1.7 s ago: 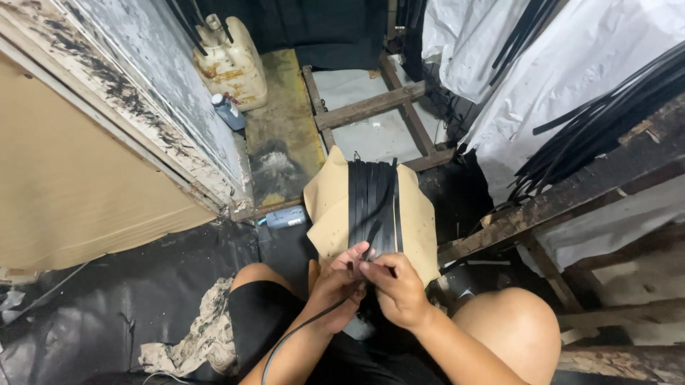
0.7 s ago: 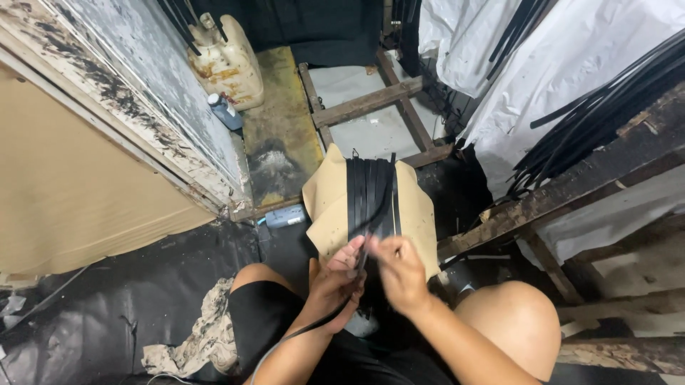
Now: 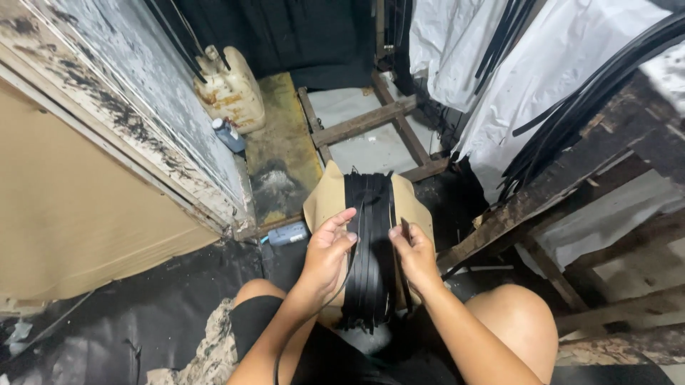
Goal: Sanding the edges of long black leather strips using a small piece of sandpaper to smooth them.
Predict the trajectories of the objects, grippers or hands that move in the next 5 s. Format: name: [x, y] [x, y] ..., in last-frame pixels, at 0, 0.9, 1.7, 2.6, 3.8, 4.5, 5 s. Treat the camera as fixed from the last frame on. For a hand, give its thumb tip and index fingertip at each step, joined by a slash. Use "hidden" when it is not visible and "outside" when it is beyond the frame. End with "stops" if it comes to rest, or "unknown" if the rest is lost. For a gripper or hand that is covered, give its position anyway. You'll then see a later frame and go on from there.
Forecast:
long black leather strip: [353, 230] [390, 192] [372, 246] [377, 287] [369, 292] [364, 300] [363, 302]
small reddish sandpaper piece: [406, 229] [411, 255] [425, 228] [392, 244] [383, 242] [367, 275] [366, 274]
left hand: [355, 236]/[352, 212] [374, 198]/[375, 178] [365, 227]/[368, 193] [376, 266]/[386, 232] [372, 268]/[379, 235] [369, 276]/[376, 241] [368, 268]/[372, 244]
right hand: [394, 233]/[392, 227] [402, 247]/[398, 233] [424, 240]/[426, 228] [397, 254]/[398, 256] [388, 254]/[380, 253] [371, 261]/[376, 282] [378, 272]/[372, 264]

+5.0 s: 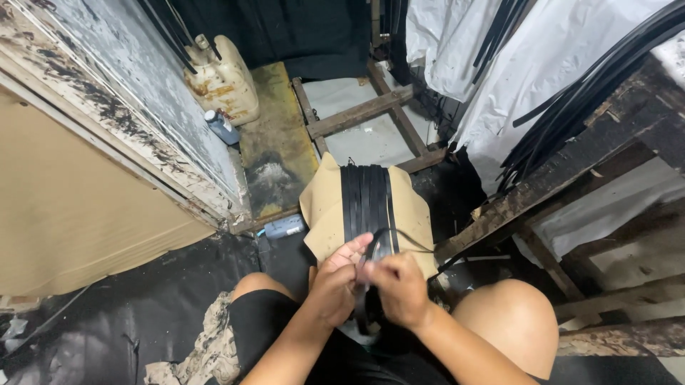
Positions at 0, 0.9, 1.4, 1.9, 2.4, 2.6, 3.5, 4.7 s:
long black leather strip: [361, 299] [359, 295] [349, 300] [348, 303] [370, 284] [350, 301] [370, 288] [362, 292]
small reddish sandpaper piece: [364, 272] [381, 234] [375, 243] [353, 273] [367, 237] [356, 267] [373, 232] [366, 241]
right hand: [375, 270]/[369, 261] [389, 243]/[386, 230] [372, 246]/[367, 259] [358, 262]/[376, 282] [379, 251]/[372, 237] [365, 258]/[361, 270] [382, 246]/[379, 230] [379, 254]/[374, 238]

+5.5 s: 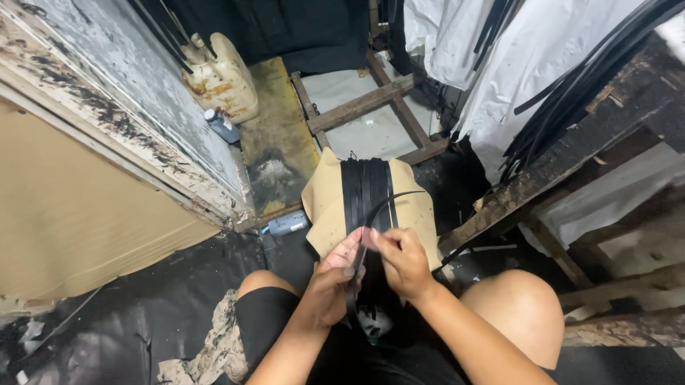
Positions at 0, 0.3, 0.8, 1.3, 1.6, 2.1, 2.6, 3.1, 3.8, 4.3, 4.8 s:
small reddish sandpaper piece: [368, 237] [368, 240] [350, 274] [369, 236] [374, 230] [371, 231] [351, 276] [353, 271] [352, 269] [363, 252] [358, 265]
left hand: [354, 269]/[363, 228] [355, 273]/[364, 233] [353, 265]/[357, 230] [357, 271]/[363, 237] [359, 275]/[366, 242] [355, 271]/[362, 235] [353, 270]/[362, 235] [357, 260]/[359, 233] [356, 277]/[363, 242] [355, 274]/[361, 238] [359, 277]/[366, 242]
right hand: [368, 245]/[375, 260] [368, 246]/[377, 258] [364, 270]/[353, 268] [375, 246]/[380, 246] [382, 240]/[378, 228] [376, 245]/[370, 244] [362, 270]/[363, 272] [357, 261]/[379, 283] [364, 261]/[363, 265] [369, 254]/[370, 263] [363, 253]/[364, 262]

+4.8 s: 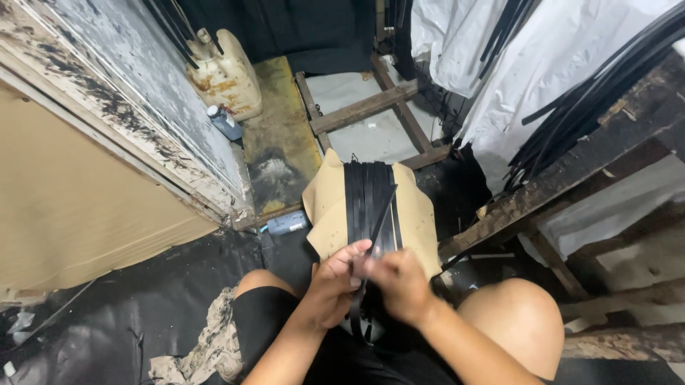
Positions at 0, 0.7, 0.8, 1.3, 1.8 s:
small reddish sandpaper piece: [362, 266] [380, 237] [362, 266] [381, 241] [375, 249]
right hand: [368, 255]/[369, 264] [385, 246]/[378, 245] [367, 256]/[371, 271] [383, 246]/[371, 246] [375, 254]/[372, 263]

